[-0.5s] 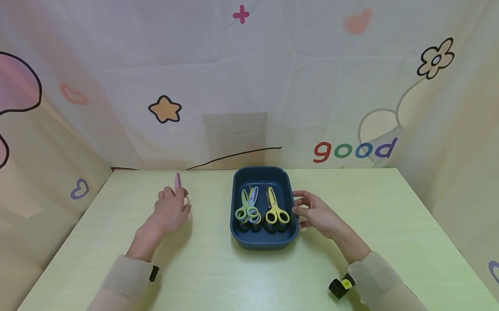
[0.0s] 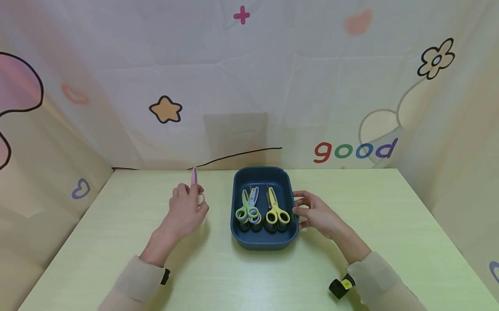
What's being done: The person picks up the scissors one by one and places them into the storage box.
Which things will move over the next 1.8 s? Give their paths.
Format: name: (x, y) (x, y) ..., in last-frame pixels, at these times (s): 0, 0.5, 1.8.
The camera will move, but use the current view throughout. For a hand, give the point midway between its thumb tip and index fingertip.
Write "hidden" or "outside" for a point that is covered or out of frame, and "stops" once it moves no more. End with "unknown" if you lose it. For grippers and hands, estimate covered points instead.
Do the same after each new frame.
pink scissors: (195, 182) (215, 183) (254, 193)
left hand: (209, 194) (227, 195) (262, 205)

